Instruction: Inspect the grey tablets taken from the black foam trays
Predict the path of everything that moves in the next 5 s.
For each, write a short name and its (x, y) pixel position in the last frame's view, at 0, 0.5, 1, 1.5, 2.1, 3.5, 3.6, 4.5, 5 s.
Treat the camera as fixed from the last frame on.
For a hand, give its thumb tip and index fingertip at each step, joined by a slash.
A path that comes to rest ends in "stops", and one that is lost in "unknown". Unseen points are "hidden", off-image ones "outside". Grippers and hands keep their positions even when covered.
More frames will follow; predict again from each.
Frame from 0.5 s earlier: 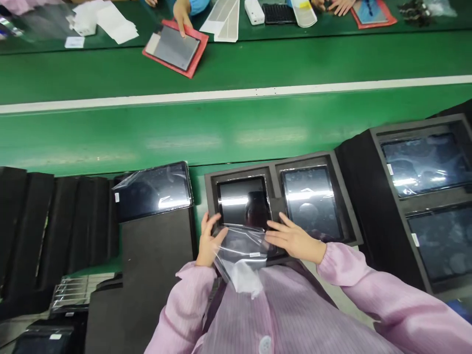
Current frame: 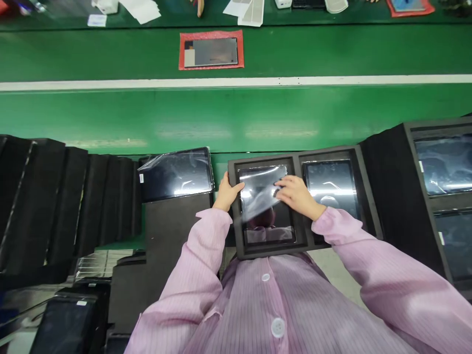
grey tablet in clear film: (331, 191) (331, 191) (331, 191) (331, 191) (331, 191) (325, 194) (330, 194) (268, 204) (267, 207)
right hand: (276, 192)/(278, 197) (288, 258)/(272, 243) (327, 185)/(318, 180) (360, 193)/(360, 177) (377, 215)/(374, 203) (342, 196)/(354, 190) (347, 194)/(348, 195) (286, 203)/(283, 198) (278, 202)/(273, 195)

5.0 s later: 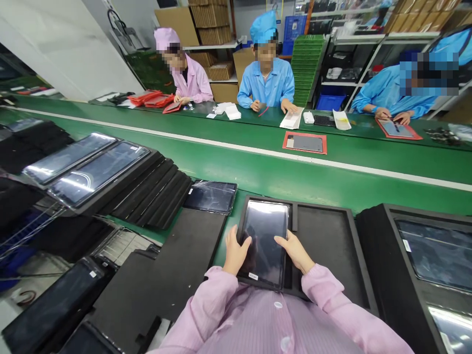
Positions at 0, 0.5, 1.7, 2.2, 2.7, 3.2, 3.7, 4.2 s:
grey tablet in clear film: hidden (281, 226) (276, 240) (275, 243) (268, 216) (286, 244) (287, 241) (283, 241)
grey tablet in clear film: (264, 242) (278, 249) (276, 248) (276, 252) (266, 232) (280, 247) stops
left hand: (246, 236)/(238, 225) (256, 243)/(252, 243) (258, 254)/(255, 237) (253, 259)/(253, 242) (243, 213)/(247, 220) (275, 202)/(277, 194) stops
right hand: (272, 235)/(271, 232) (293, 258)/(296, 259) (290, 252)/(294, 242) (299, 260)/(299, 244) (285, 243)/(287, 244) (282, 218)/(280, 221) (281, 201)/(278, 195) (278, 202)/(276, 196)

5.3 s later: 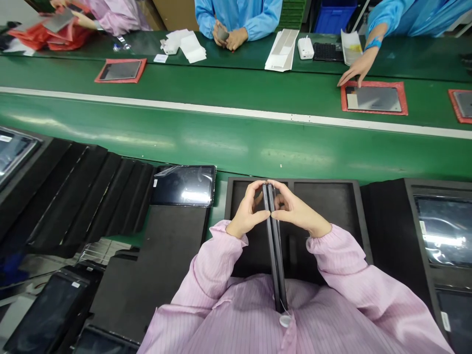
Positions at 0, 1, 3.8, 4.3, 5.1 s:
grey tablet in clear film: (277, 246) (288, 249) outside outside outside
grey tablet in clear film: (271, 247) (280, 249) outside outside outside
left hand: (272, 210)/(267, 184) (270, 192)/(279, 175) (291, 305)/(318, 319) (282, 300)/(291, 307) (343, 320)/(321, 303)
right hand: (270, 214)/(263, 183) (288, 196)/(282, 175) unknown

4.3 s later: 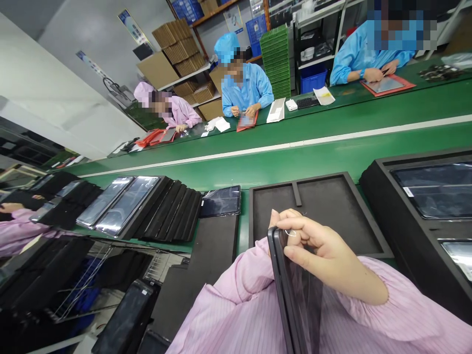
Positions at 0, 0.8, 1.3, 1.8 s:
grey tablet in clear film: (296, 295) (347, 287) (351, 274) (318, 207)
grey tablet in clear film: (284, 295) (325, 282) (317, 271) (301, 218)
left hand: (270, 208)/(285, 230) (289, 197)/(301, 223) (287, 197)/(295, 221) (261, 166)/(271, 187)
right hand: (286, 245)/(275, 230) (329, 235)/(314, 210) (345, 252)/(315, 234) (306, 243)/(301, 250)

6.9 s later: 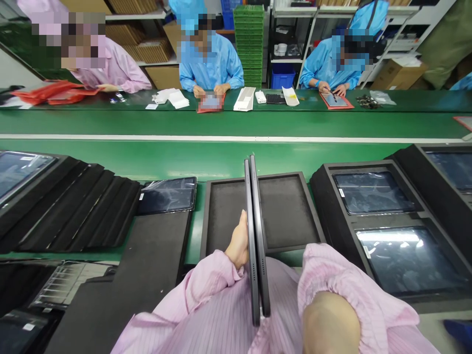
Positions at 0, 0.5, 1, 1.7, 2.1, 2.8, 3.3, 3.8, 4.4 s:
grey tablet in clear film: hidden (270, 242) (253, 207) (265, 210) (256, 218) (296, 202) (288, 205) stops
grey tablet in clear film: hidden (255, 240) hidden hidden hidden (219, 217) (236, 221) (267, 204) (247, 206)

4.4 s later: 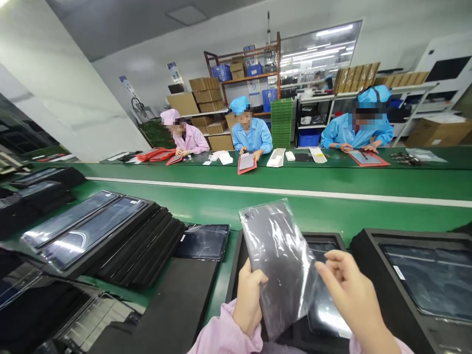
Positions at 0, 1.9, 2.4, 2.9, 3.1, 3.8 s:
grey tablet in clear film: (326, 290) outside outside outside outside hidden
grey tablet in clear film: (279, 267) (310, 204) (460, 269) stops
black foam tray: (291, 287) (378, 256) outside outside stops
clear protective film: hidden (260, 285) (260, 285) (260, 285) (260, 285) (250, 322)
left hand: (267, 281)/(267, 264) (279, 203)/(275, 191) (303, 264)/(303, 262) (237, 295)/(237, 279) (238, 303)/(237, 284) (240, 300)/(242, 296)
right hand: (306, 273)/(308, 268) outside outside (382, 329)/(378, 323) (301, 272)/(299, 274) (255, 344)/outside

